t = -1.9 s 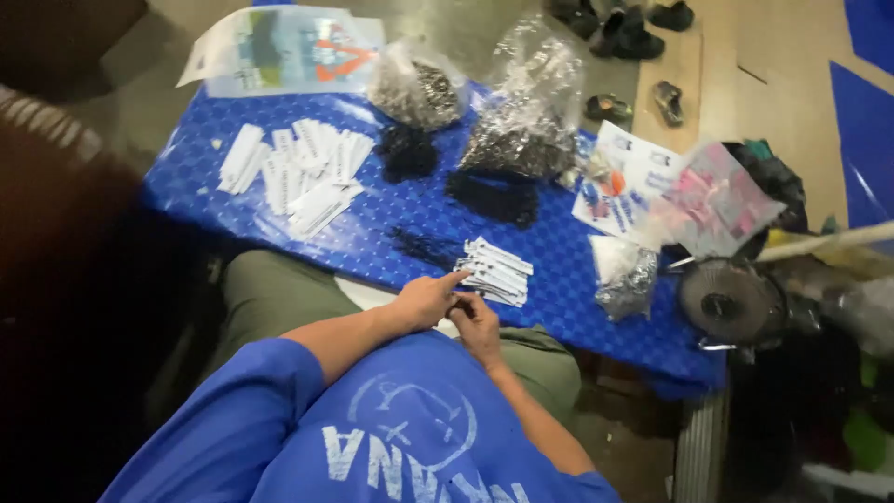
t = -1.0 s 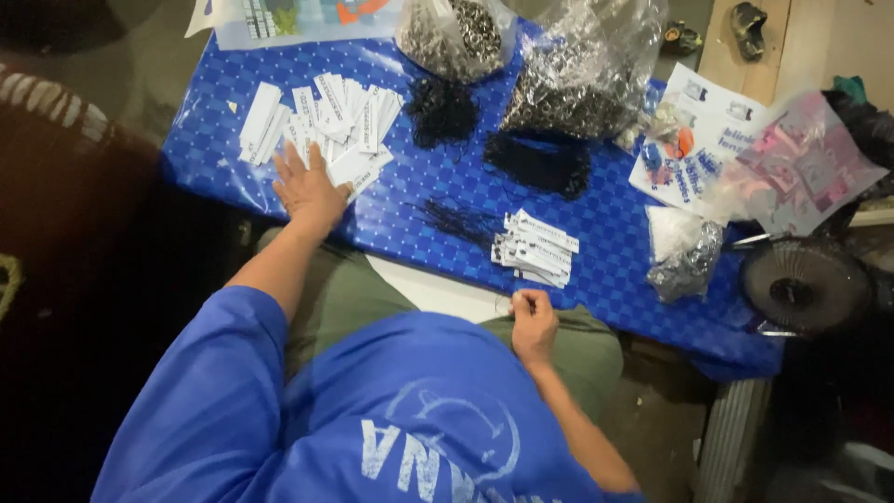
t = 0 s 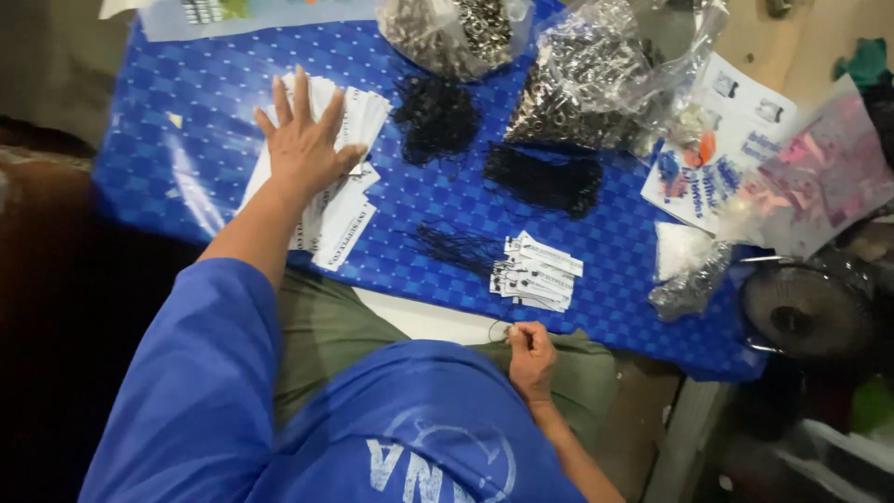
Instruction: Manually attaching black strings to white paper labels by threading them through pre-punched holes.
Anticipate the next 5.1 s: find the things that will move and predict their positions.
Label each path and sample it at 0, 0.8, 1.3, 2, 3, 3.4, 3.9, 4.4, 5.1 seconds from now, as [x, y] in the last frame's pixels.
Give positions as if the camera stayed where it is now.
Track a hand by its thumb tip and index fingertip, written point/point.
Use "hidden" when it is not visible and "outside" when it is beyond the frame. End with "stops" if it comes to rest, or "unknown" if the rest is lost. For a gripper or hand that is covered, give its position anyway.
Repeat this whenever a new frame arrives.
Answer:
loose pile of white paper labels: [324, 168] [329, 201] stops
white paper label: hidden hidden hidden hidden hidden hidden [415, 257] [483, 316] [489, 312]
thin black string: [497, 331] [498, 332] [495, 329] [505, 343] [501, 334] [497, 334] [502, 330] [497, 310] [526, 300]
left hand: [369, 145]/[341, 90] [375, 254]/[340, 181] [379, 242]/[339, 185] [385, 263]/[356, 219] [361, 249]/[336, 241] [357, 242]/[340, 236] [416, 286]/[411, 282] [482, 317]/[493, 307] [484, 327]/[485, 290]
right hand: [516, 328]/[513, 332] [513, 323]/[512, 327] [512, 320]/[511, 323] [525, 333]/[523, 336] [516, 324]/[516, 327] [512, 323]/[511, 326] [510, 321]/[509, 324] [499, 313]/[499, 319] [515, 321]/[516, 327]

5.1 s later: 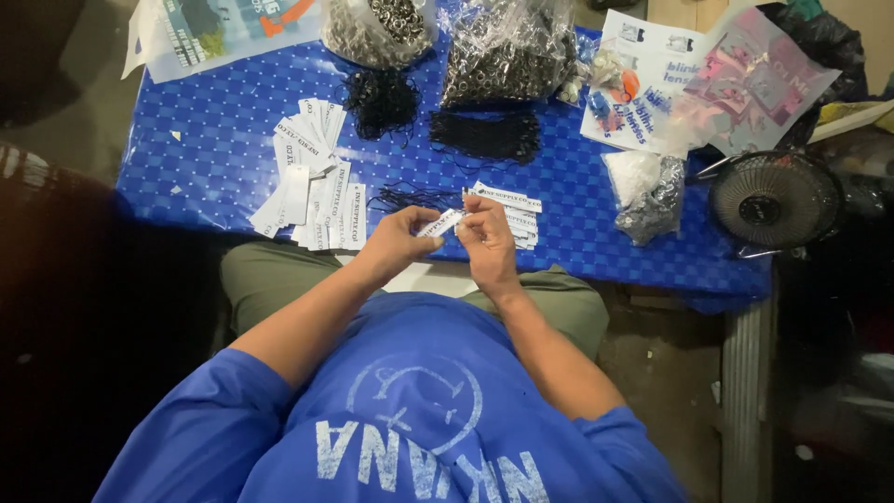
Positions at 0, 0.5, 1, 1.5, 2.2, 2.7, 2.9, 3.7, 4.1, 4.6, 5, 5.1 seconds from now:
white paper label: [440, 225] [448, 225] [430, 222] [447, 249] [445, 268] [464, 270] [483, 267] [509, 198] [519, 207] [521, 208] [501, 205] [501, 205]
thin black string: [464, 200] [458, 212] [453, 223] [448, 233] [440, 236] [422, 233] [418, 222] [434, 188] [443, 197] [445, 198] [426, 193] [426, 194]
left hand: [440, 243]/[439, 216] [451, 244]/[447, 205] [427, 210]/[424, 191] [441, 242]/[448, 229] [440, 237]/[440, 245] [376, 194]/[383, 194] [348, 186]/[354, 187] [384, 176]/[379, 185] [395, 188]/[390, 195] [403, 184]/[399, 190] [375, 191]/[375, 193] [377, 188]/[376, 191]
right hand: [459, 222]/[462, 228] [471, 221]/[473, 224] [460, 232]/[461, 235] [450, 231]/[453, 238] [439, 243]/[444, 244] [459, 265]/[458, 250] [485, 270]/[485, 257] [536, 201]/[534, 195] [548, 212]/[544, 207] [551, 209]/[548, 204] [532, 190]/[532, 184] [519, 184]/[518, 172]

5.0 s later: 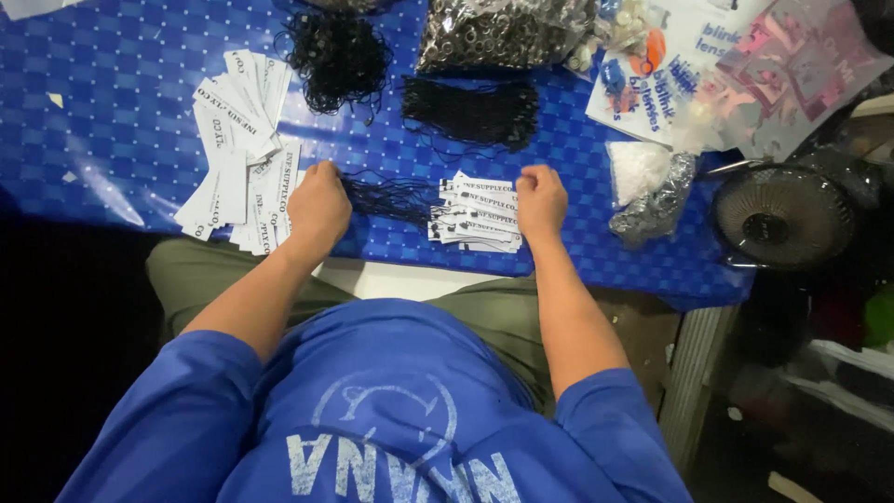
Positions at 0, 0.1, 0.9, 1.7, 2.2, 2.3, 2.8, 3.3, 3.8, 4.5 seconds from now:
thin black string: hidden hidden hidden [507, 153] [522, 159] [522, 163] [498, 166] [447, 211] [431, 268] [440, 278]
left hand: [336, 180]/[335, 180] [337, 179]/[336, 180] [329, 225]/[314, 212] [336, 237]/[326, 225] [333, 238]/[325, 225] [332, 236]/[326, 224] [374, 228]/[367, 191] [397, 205]/[394, 199] [408, 263]/[392, 267] [372, 226]/[360, 218]
right hand: [523, 181]/[524, 174] [509, 174]/[509, 160] [523, 185]/[515, 156] [512, 172]/[509, 162] [538, 167]/[542, 162] [534, 171]/[536, 164] [512, 165]/[515, 169] [506, 233]/[507, 232] [445, 281]/[448, 263] [444, 267]/[443, 273]

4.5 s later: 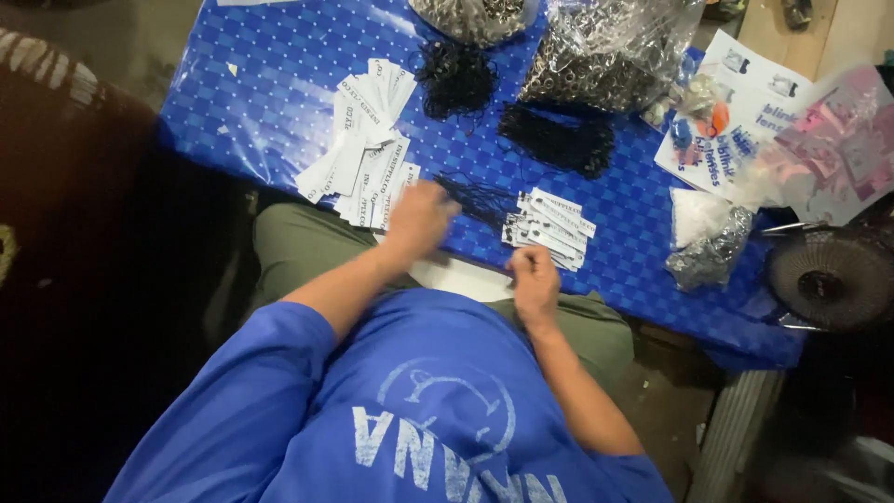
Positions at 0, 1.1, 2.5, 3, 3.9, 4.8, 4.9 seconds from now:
white paper label: hidden [424, 173] [485, 235] [479, 246] [522, 227] [559, 238] [559, 238]
thin black string: [508, 265] [486, 219] [503, 224] [495, 233] [471, 208] [486, 204] [484, 203]
left hand: [458, 207]/[447, 200] [431, 179]/[410, 181] [482, 251]/[497, 220] [495, 237]/[495, 238] [440, 200]/[441, 212] [442, 184]/[434, 188] [434, 186]/[429, 190]
right hand: [514, 255]/[512, 261] [491, 217]/[489, 225] [505, 225]/[507, 231] [493, 239]/[498, 246] [543, 247]/[541, 228] [581, 258]/[580, 265] [590, 252]/[594, 254]

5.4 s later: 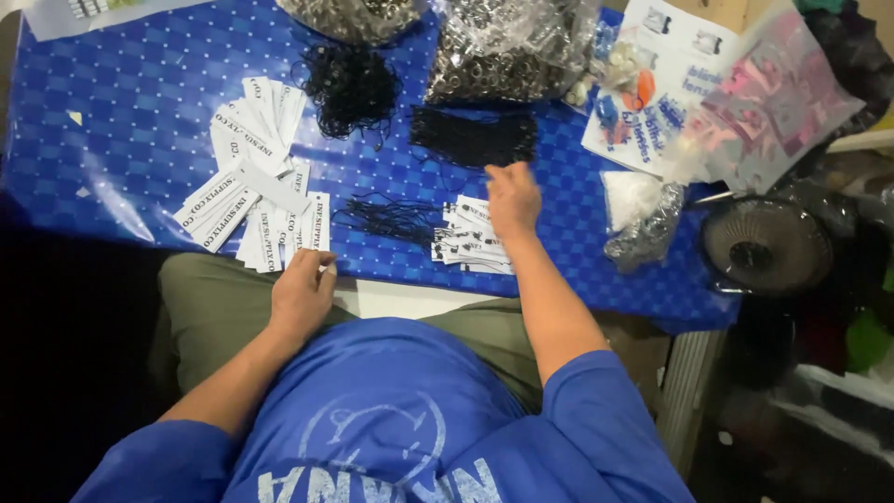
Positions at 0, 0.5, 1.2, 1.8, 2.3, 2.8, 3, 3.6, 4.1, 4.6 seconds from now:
white paper label: [274, 189] [274, 189] [274, 189] [274, 189] [274, 189] [274, 189] [274, 189] [260, 149] [252, 197] [399, 275]
thin black string: hidden [500, 172] [493, 175] [475, 217] [463, 257] [427, 293] [428, 288] [443, 294] [437, 292] [417, 261]
left hand: [332, 269]/[330, 262] [334, 268]/[337, 261] [352, 264]/[353, 253] [426, 207]/[422, 206] [414, 254]/[420, 243] [433, 292]/[445, 257] [428, 282]/[429, 252] [283, 192]/[280, 185] [260, 232]/[251, 194] [381, 285]/[391, 261]
right hand: [493, 182]/[489, 172] [510, 187]/[516, 181] [524, 183]/[523, 189] [522, 240]/[520, 235] [500, 280]/[496, 276] [427, 304]/[425, 294] [430, 297]/[429, 296] [454, 285]/[451, 290] [438, 282]/[440, 285] [420, 266]/[417, 269]

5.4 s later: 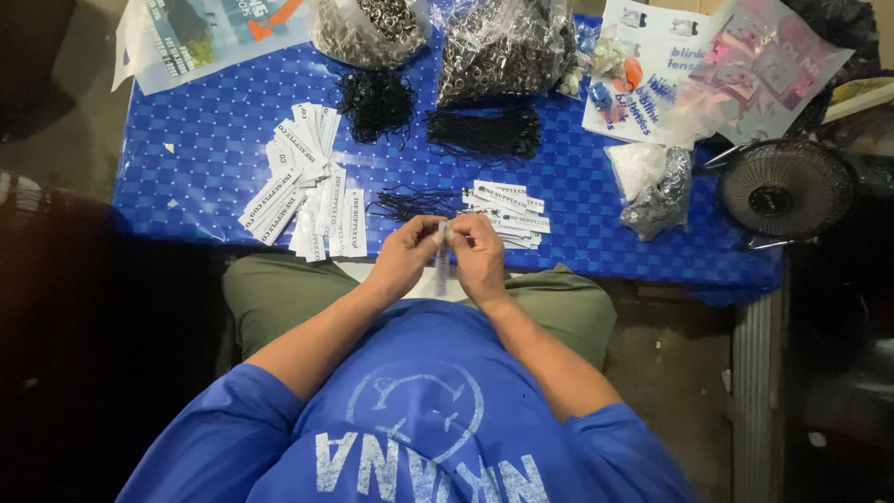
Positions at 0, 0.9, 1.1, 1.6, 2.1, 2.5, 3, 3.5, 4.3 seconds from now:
white paper label: [441, 260] [444, 270] [443, 267] [445, 278] [436, 293] [436, 282] [488, 263] [527, 219] [534, 213]
thin black string: [444, 229] [436, 234] [438, 237] [435, 244] [426, 258] [418, 245] [414, 233] [456, 206] [435, 201]
left hand: [436, 238]/[446, 223] [434, 238]/[435, 231] [432, 238]/[437, 233] [441, 241]/[439, 244] [433, 258]/[427, 266] [414, 232]/[417, 234] [351, 208]/[355, 209] [411, 203]/[408, 213] [360, 198]/[359, 198]
right hand: [449, 228]/[449, 235] [440, 235]/[444, 237] [439, 239]/[443, 237] [430, 256]/[439, 250] [431, 268]/[435, 263] [431, 265]/[429, 246] [499, 263]/[496, 252] [555, 219]/[552, 214] [564, 224]/[571, 215]

